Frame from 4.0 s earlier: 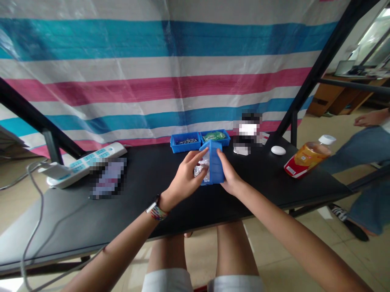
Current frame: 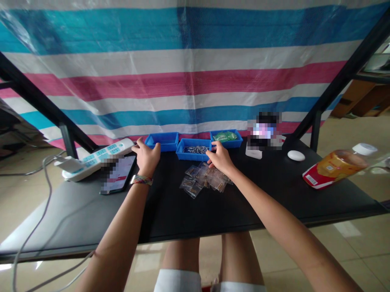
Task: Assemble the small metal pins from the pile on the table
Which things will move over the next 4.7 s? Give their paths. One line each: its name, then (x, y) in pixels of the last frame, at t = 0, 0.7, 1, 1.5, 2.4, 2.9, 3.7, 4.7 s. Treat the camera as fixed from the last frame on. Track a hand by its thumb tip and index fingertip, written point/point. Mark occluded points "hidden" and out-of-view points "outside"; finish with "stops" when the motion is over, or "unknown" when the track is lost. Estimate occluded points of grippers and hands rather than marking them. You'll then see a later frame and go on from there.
blue plastic tray: (194, 150) (195, 150) (198, 151) (253, 157) (228, 163) (221, 159) (229, 154) (200, 136)
bunch of clear bags of pins: (205, 179) (205, 179) (205, 179) (218, 178) (211, 179) (209, 186) stops
bunch of loose metal pins: (195, 149) (195, 150) (198, 152) (250, 159) (227, 164) (223, 172) (227, 177) (227, 177)
right hand: (205, 151)/(210, 145) (203, 151)/(211, 149) (207, 152)/(205, 143) (261, 163)/(262, 157) (232, 176)/(233, 151) (232, 176)/(224, 153) (239, 170)/(231, 150) (206, 123)/(207, 128)

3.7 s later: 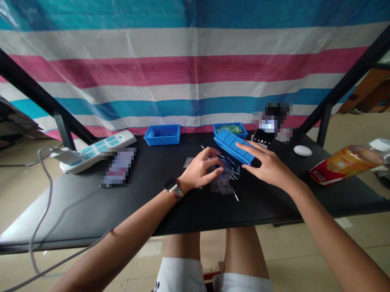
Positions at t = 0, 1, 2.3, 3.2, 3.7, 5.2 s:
blue plastic tray: (234, 148) (201, 129) (189, 135) stops
blue plastic tray: (230, 130) (230, 130) (230, 130) (230, 130) (230, 130) (227, 139)
bunch of green packets: (230, 128) (230, 128) (230, 128) (230, 128) (230, 128) (226, 136)
left hand: (223, 170)/(224, 167) (219, 163)/(220, 155) (218, 165)/(216, 161) unknown
right hand: (244, 165)/(236, 144) (210, 115)/(210, 120) (198, 138)/(194, 138) (171, 139)/(169, 135) (176, 138)/(176, 139) (236, 139)/(243, 129)

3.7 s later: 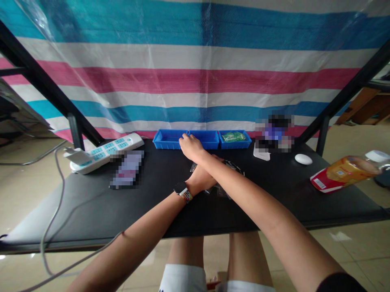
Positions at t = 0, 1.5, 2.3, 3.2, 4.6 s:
blue plastic tray: (235, 140) (231, 145) (236, 153) (247, 155) hidden
bunch of green packets: (233, 137) (231, 142) (237, 151) (247, 155) (246, 177)
left hand: (221, 171)/(226, 165) (222, 162)/(219, 162) (221, 162)/(219, 153) (218, 158)/(220, 151) (230, 174)/(233, 159)
right hand: (184, 142)/(183, 143) (240, 146)/(247, 136) (249, 157)/(250, 155) (255, 167)/(263, 159) unknown

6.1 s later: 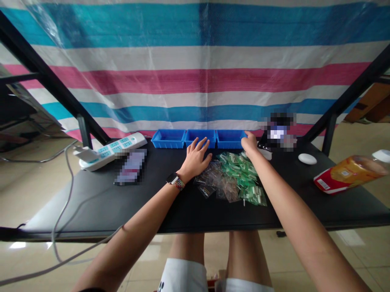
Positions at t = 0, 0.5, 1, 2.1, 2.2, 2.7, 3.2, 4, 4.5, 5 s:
bunch of clear bags of pins: (218, 182) (218, 182) (218, 182) (218, 182) (218, 182) (225, 186) (223, 183) (224, 179) (224, 176) (220, 177)
bunch of green packets: (242, 175) (242, 175) (242, 175) (242, 175) (242, 175) (232, 167) (216, 165) (222, 164) (215, 160) (212, 161)
left hand: (210, 154)/(210, 141) (210, 153)/(211, 141) (189, 146)/(192, 134) (191, 145)/(194, 137) (206, 160)/(212, 150) (222, 190)/(224, 169) (226, 189)/(220, 171) (213, 191)/(222, 163) (219, 180)/(217, 160) (219, 170)/(216, 162)
right hand: (241, 138)/(241, 131) (241, 139)/(242, 131) (241, 136)/(247, 127) (253, 167)/(250, 154) (258, 180)/(256, 165) (237, 182)/(233, 161) (225, 173)/(214, 161) (234, 174)/(234, 156) (220, 194)/(218, 158) (219, 171)/(216, 166)

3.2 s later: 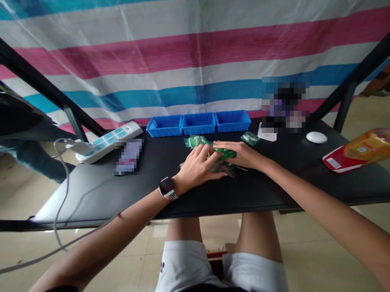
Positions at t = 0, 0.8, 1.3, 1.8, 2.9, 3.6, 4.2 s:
bunch of clear bags of pins: (221, 168) (221, 166) (219, 162) (214, 165) (217, 148) (215, 153) (214, 154)
left hand: (227, 174)/(220, 156) (213, 177)/(221, 147) (219, 165)/(216, 145) (218, 155)/(215, 147) (205, 182)/(211, 148) (204, 168)/(209, 140) (215, 160)/(204, 138)
right hand: (226, 158)/(212, 146) (234, 158)/(235, 139) (221, 179)/(217, 142) (219, 156)/(215, 151) (222, 138)/(222, 137) (233, 173)/(230, 138) (217, 163)/(208, 144)

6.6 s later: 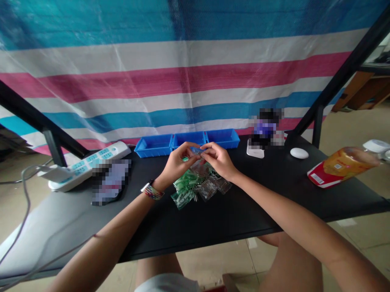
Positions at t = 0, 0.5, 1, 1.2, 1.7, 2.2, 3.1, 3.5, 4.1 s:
small clear bag of pins: (197, 153) (197, 161) (201, 161) (201, 160) (166, 141) (163, 143) (157, 147) (157, 147) hidden
small clear bag of pins: hidden hidden hidden hidden (201, 169) (200, 164) (198, 162) (198, 163) (161, 145)
left hand: (201, 156)/(199, 149) (201, 160)/(199, 158) (198, 162)/(197, 150) (196, 161)/(200, 150) (169, 140)/(164, 138) (169, 146)/(168, 139) (195, 159)/(197, 153) (194, 159)/(197, 157) (157, 136)/(163, 145)
right hand: (199, 155)/(202, 151) (205, 164)/(199, 157) (206, 155)/(207, 155) (204, 156)/(207, 150) (201, 176)/(200, 171) (206, 157)/(204, 161) (202, 161)/(202, 159) (205, 156)/(202, 160) (203, 172)/(195, 171)

